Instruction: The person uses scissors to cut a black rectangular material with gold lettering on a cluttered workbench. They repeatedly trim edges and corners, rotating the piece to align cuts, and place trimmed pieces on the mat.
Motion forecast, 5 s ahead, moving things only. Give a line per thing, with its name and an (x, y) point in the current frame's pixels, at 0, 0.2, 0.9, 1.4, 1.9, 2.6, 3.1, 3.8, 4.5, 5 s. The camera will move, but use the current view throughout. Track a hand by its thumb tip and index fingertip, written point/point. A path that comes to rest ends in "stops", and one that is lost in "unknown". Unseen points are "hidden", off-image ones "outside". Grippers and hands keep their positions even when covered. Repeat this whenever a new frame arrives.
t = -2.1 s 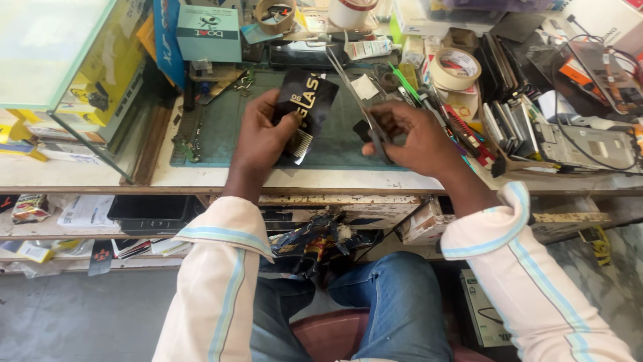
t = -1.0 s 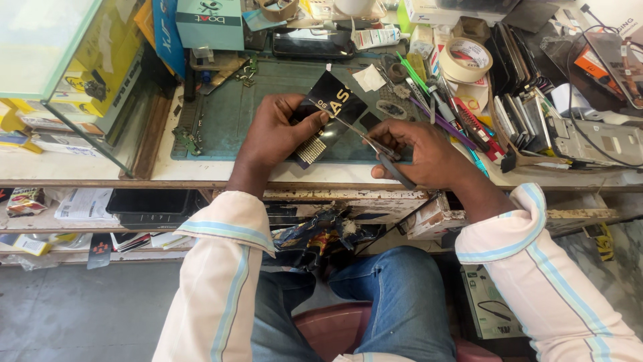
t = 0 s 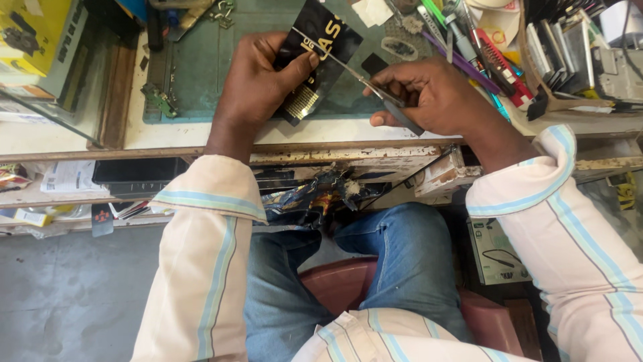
metal scissors with dark handles: (370, 86) (369, 89) (370, 87) (367, 80) (366, 81) (368, 80) (365, 79) (364, 77) (359, 74) (375, 64)
black sheet with gold print: (313, 65) (314, 69) (319, 70) (328, 71) (328, 70) (332, 70) (330, 78) (331, 76) (330, 76) (319, 91)
left hand: (319, 57)/(321, 59) (320, 62)/(322, 63) (327, 64)/(328, 66) (335, 62)/(337, 68) (332, 48)/(340, 62) (333, 48)/(341, 61) (341, 57)/(345, 69) (339, 53)/(345, 63) (343, 52)/(347, 65) (345, 52)/(344, 68)
right hand: (376, 128)/(369, 96) (377, 132)/(371, 98) (372, 126)/(372, 97) (369, 121)/(368, 94) (367, 122)/(370, 95) (365, 118)/(367, 91) (366, 122)/(370, 88) (362, 116)/(366, 91) (358, 116)/(363, 87) (363, 80)/(362, 53)

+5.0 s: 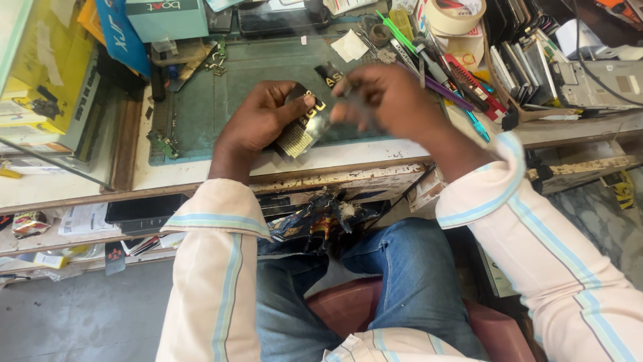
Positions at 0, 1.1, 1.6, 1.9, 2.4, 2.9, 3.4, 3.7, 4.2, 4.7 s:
metal scissors with dark handles: (347, 101) (362, 96) (347, 121) (345, 123) (348, 127) (355, 125) (344, 129) (343, 129) (333, 123) (333, 124)
black sheet with gold print: (299, 129) (278, 73) (291, 85) (290, 85) (296, 88) (298, 86) (306, 101) (303, 103) (304, 109) (306, 113)
left hand: (318, 94)/(320, 107) (278, 79)/(285, 81) (288, 90)/(293, 93) (287, 90)/(290, 98) (294, 95)/(295, 104) (289, 87)/(293, 101) (302, 99)/(303, 107) (301, 101)/(304, 107) (304, 106)/(308, 111) (308, 109)/(310, 117)
right hand: (337, 116)/(336, 92) (361, 142)/(374, 113) (341, 163)/(350, 130) (340, 161)/(348, 131) (344, 164)/(357, 141) (351, 161)/(362, 137) (338, 164)/(352, 139) (335, 162)/(352, 145) (326, 160)/(343, 138) (328, 162)/(342, 138)

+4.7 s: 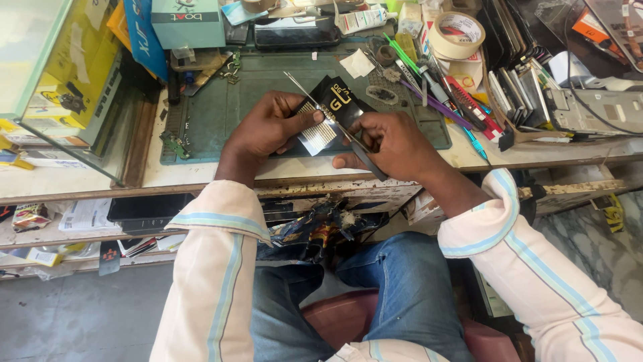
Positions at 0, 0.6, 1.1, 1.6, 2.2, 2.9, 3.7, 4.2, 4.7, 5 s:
metal scissors with dark handles: (345, 132) (343, 132) (345, 128) (345, 127) (347, 125) (339, 121) (396, 89) (397, 82) (472, 59) (467, 70)
black sheet with gold print: (320, 120) (319, 121) (321, 120) (325, 121) (322, 125) (318, 129) (361, 99) (366, 91) (419, 64) (410, 78)
black offcut with gold letters GL: hidden hidden hidden hidden (332, 97) hidden hidden hidden hidden (360, 96)
left hand: (323, 116)/(323, 124) (322, 114)/(324, 124) (319, 104)/(325, 119) (318, 100)/(324, 119) (320, 97)/(329, 115) (317, 98)/(322, 120) (282, 27)/(277, 21) unknown
right hand: (338, 166)/(351, 145) (333, 163)/(351, 148) (335, 161)/(352, 144) (334, 159)/(349, 142) (338, 156)/(346, 145) (327, 154)/(342, 138) (375, 118)/(383, 90) (381, 107)/(389, 81) (421, 88)/(441, 68) (417, 99)/(437, 77)

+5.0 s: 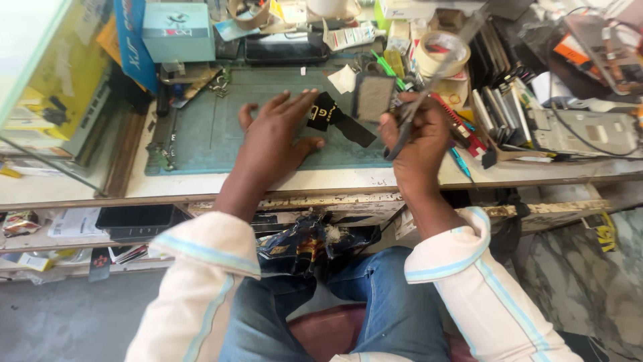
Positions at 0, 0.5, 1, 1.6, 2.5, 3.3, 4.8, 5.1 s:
metal scissors with dark handles: (427, 93) (376, 119) (363, 155) (375, 151) (343, 213) (339, 210) (337, 201) (337, 190)
black sheet with gold print: (373, 99) (320, 146) (299, 175) (308, 187) (313, 164) (305, 170) (316, 174) (321, 171)
black offcut with gold letters GL: (320, 116) (311, 127) stops
left hand: (323, 137)/(317, 95) (292, 165)/(305, 166) (310, 191)/(310, 174) (319, 199)/(317, 177) (309, 170)/(311, 180) (309, 174)/(312, 181) (311, 167)/(315, 169) (318, 160)/(320, 162)
right hand: (380, 119)/(398, 98) (339, 167)/(347, 139) (333, 194)/(336, 168) (342, 198)/(349, 170) (334, 268)/(335, 224) (332, 251)/(343, 237) (327, 239)/(342, 230) (323, 219)/(337, 212)

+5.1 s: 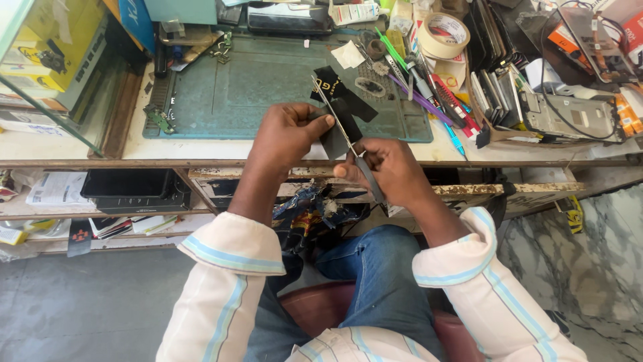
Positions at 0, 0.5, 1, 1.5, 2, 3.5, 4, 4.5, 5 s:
metal scissors with dark handles: (351, 147) (346, 138) (347, 132) (346, 128) (347, 123) (338, 116) (333, 115) (336, 92) (284, 86)
black sheet with gold print: (335, 129) (326, 125) (333, 132) (330, 128) (326, 124) (323, 125) (320, 124) (327, 127) (285, 106)
left hand: (333, 118)/(333, 121) (325, 109)/(325, 113) (330, 110)/(333, 118) (329, 95)/(328, 115) (337, 88)/(341, 102) (329, 89)/(333, 106) (323, 89)/(325, 106) (322, 86)/(330, 100) (270, 60)/(286, 74)
right hand: (337, 173)/(348, 169) (336, 167)/(341, 159) (337, 161)/(339, 156) (330, 155)/(348, 155) (336, 150)/(350, 150) (327, 144)/(342, 140) (321, 147)/(341, 141) (341, 132)/(362, 106) (353, 78)/(353, 62)

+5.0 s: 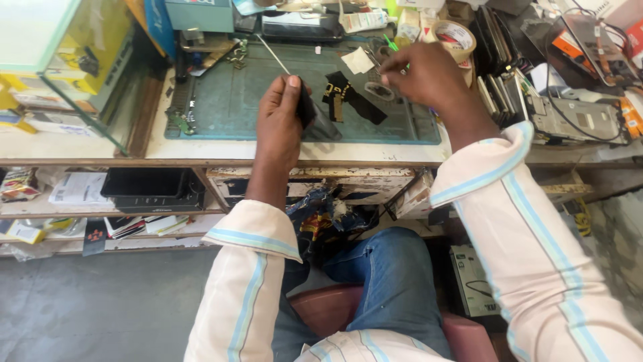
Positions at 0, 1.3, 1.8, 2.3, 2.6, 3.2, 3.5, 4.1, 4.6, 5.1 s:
metal scissors with dark handles: (299, 90) (299, 90) (299, 90) (299, 90) (309, 91) (421, 88) (405, 101) (360, 110) (348, 119) (348, 119)
black sheet with gold print: (306, 108) (307, 107) (316, 107) (325, 109) (333, 113) (324, 106) (327, 115) (329, 126) (335, 132) (334, 134)
small clear oval plastic piece: (380, 90) (355, 20) (381, 61) (384, 82) stops
left hand: (294, 65)/(308, 78) (301, 66)/(315, 77) (302, 68)/(317, 81) (313, 74)/(326, 87) (326, 81)/(334, 90) (314, 84)/(319, 93) (332, 98)/(333, 89) (331, 104)/(334, 102) (334, 110)/(337, 108) (337, 113)/(341, 109)
right hand: (368, 81)/(368, 66) (362, 20)/(390, 6) (384, 47)/(379, 42) (345, 119)/(339, 114) (342, 137)/(338, 114) (397, 145)/(394, 100) (387, 139)/(394, 93) (351, 159)/(375, 115) (341, 160)/(361, 120) (342, 164)/(362, 130)

